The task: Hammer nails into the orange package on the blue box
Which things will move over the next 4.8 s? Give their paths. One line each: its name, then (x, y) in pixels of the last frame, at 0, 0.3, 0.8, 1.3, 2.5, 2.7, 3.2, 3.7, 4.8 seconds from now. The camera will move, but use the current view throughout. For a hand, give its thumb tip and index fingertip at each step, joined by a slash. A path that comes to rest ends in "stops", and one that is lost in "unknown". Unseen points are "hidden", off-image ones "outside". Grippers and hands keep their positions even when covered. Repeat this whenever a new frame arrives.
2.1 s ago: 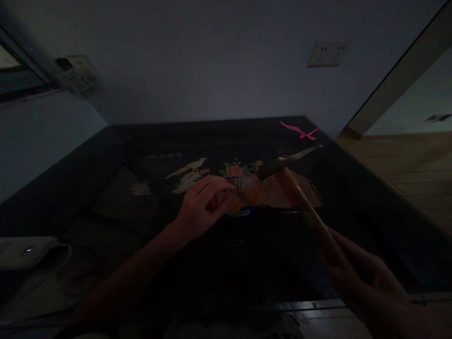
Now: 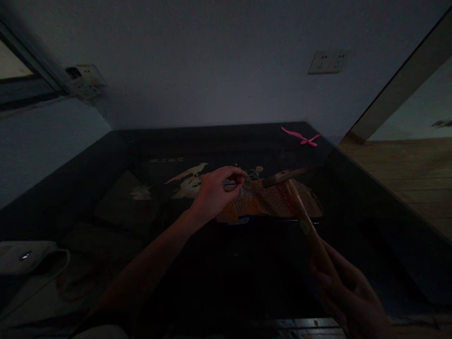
wooden-handled hammer: (307, 224) (308, 225) (308, 225) (306, 223) (292, 215) (293, 213) (289, 217) (295, 214) (292, 215)
small metal nail: (232, 186) (246, 185) (247, 184) (247, 192) (242, 190) (246, 191) stops
left hand: (239, 184)/(246, 178) (241, 188)/(252, 181) (242, 189)/(255, 183) (246, 193)/(248, 193) (244, 192)/(246, 192) stops
right hand: (316, 267)/(313, 241) (316, 266)/(310, 238) (315, 265)/(310, 239) (315, 264)/(310, 236) (315, 260)/(302, 224) (316, 262)/(302, 222) (311, 264)/(298, 224) (314, 263)/(305, 223) (310, 258)/(300, 225)

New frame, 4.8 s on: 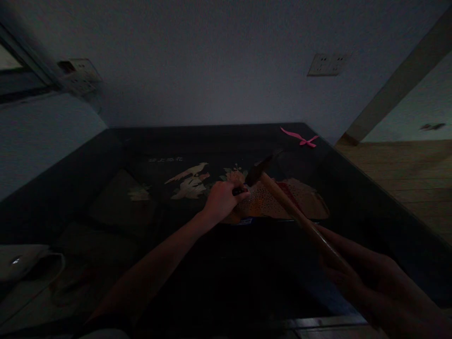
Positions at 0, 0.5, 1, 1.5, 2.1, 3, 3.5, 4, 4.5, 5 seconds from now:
wooden-handled hammer: (298, 216) (292, 218) (299, 215) (293, 219) (297, 218) (292, 221) (299, 217) (296, 217) (288, 223) (295, 218)
right hand: (318, 259)/(305, 225) (315, 266)/(299, 229) (320, 263)/(306, 225) (314, 263)/(302, 226) (317, 264)/(303, 226) (316, 266)/(300, 229) (321, 267)/(307, 228) (318, 264)/(305, 229) (310, 264)/(297, 229) (318, 267)/(306, 230)

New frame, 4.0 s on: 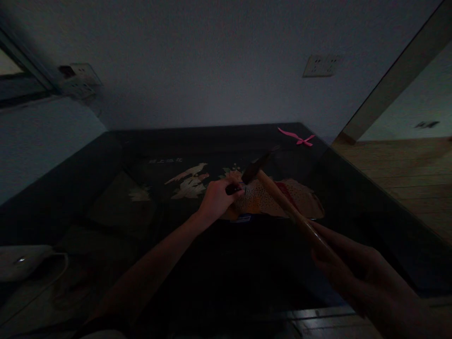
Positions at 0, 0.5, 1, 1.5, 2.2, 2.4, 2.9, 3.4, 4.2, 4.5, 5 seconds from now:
wooden-handled hammer: (292, 211) (284, 217) (291, 212) (311, 219) (313, 222) (311, 221) (307, 223) (310, 227) (311, 221) (306, 219) (301, 216)
small metal nail: hidden hidden hidden hidden (229, 254) (224, 246) (225, 240) (236, 246) (248, 184) stops
left hand: (241, 192)/(241, 190) (241, 192)/(241, 189) (241, 193)/(242, 187) (230, 249)/(231, 246) (220, 250)/(222, 250) (222, 244)/(223, 246) (223, 238)/(222, 237) (237, 250)/(240, 244) (249, 185)/(249, 184) (250, 187)/(250, 186) (248, 189)/(247, 188)
right hand: (312, 254)/(301, 222) (305, 254)/(293, 222) (312, 256)/(301, 224) (326, 267)/(317, 235) (329, 269)/(319, 238) (327, 266)/(317, 237) (323, 266)/(314, 237) (327, 270)/(319, 241) (324, 263)/(317, 235) (318, 258)/(312, 231) (315, 256)/(307, 224)

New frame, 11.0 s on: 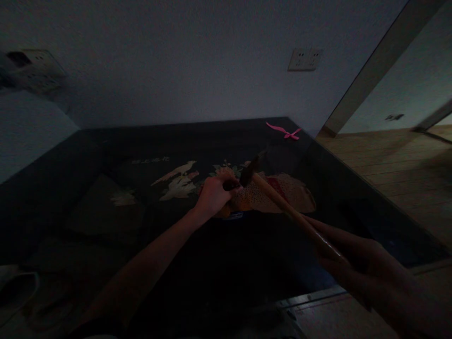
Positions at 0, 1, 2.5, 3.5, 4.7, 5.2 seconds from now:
wooden-handled hammer: (290, 212) hidden (304, 211) (299, 207) stops
small metal nail: hidden hidden hidden (245, 255) (243, 185) (244, 186)
left hand: (238, 189)/(239, 186) (237, 189)/(239, 186) (225, 249)/(225, 244) (241, 257)/(242, 258) (242, 187)/(244, 186) (241, 188)/(243, 186)

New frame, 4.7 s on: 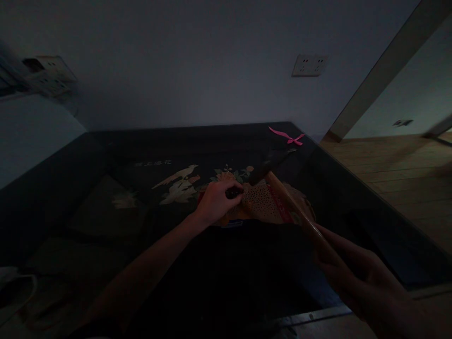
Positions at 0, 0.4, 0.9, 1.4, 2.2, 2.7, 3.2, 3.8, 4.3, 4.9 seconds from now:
right hand: (316, 257)/(309, 228) (319, 266)/(306, 229) (319, 269)/(309, 230) (320, 267)/(307, 228) (323, 272)/(308, 230) (322, 266)/(309, 228) (321, 269)/(306, 230) stops

